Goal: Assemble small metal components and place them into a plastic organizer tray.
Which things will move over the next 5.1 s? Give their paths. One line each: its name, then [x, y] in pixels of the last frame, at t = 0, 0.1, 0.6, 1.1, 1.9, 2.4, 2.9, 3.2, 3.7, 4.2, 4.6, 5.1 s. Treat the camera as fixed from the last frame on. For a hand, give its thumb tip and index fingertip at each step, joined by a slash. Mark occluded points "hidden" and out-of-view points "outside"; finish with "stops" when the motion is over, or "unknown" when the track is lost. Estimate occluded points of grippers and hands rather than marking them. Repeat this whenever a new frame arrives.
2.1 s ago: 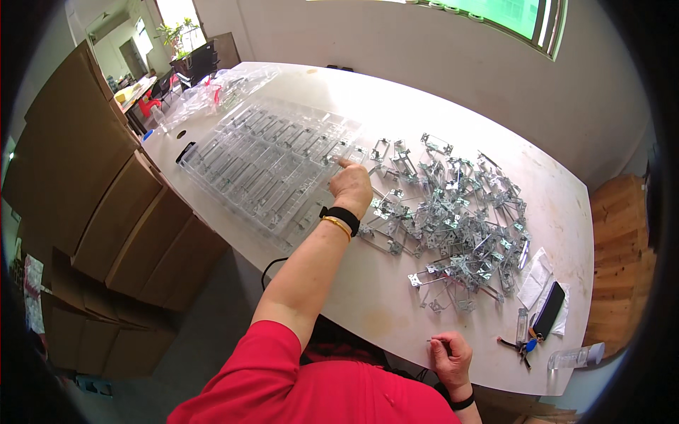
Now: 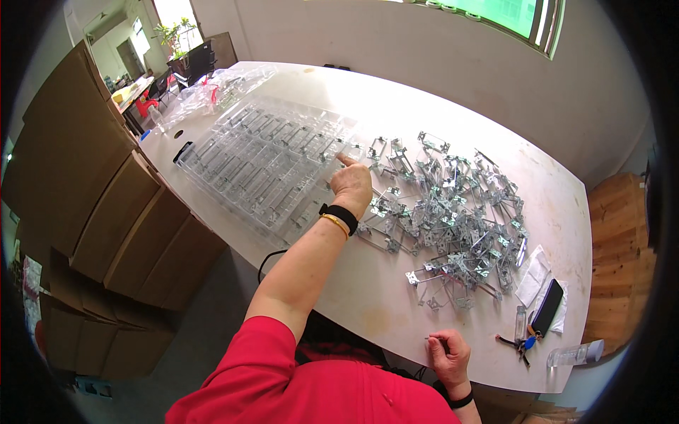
left hand: [357, 185]/[333, 154] [357, 183]/[333, 153] [355, 186]/[342, 148] [374, 204]/[379, 171] [361, 194]/[352, 171] [359, 193]/[353, 177] [359, 195]/[348, 169] [357, 194]/[343, 166] [354, 191]/[336, 168] [355, 192]/[341, 177] [354, 190]/[336, 170] [353, 190]/[337, 171]

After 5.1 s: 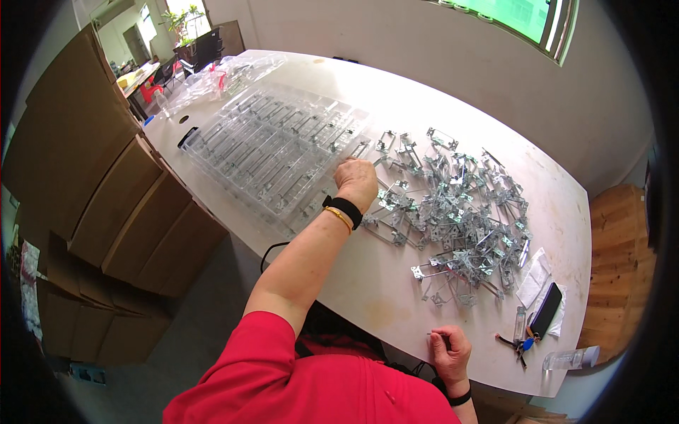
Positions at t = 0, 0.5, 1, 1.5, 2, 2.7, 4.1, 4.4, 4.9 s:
left hand: [360, 182]/[345, 162] [362, 180]/[343, 156] [362, 186]/[343, 156] [365, 188]/[350, 161] [389, 207]/[382, 203] [368, 198]/[346, 168] [358, 191]/[344, 163] [408, 236]/[394, 223] [377, 288]/[361, 285]

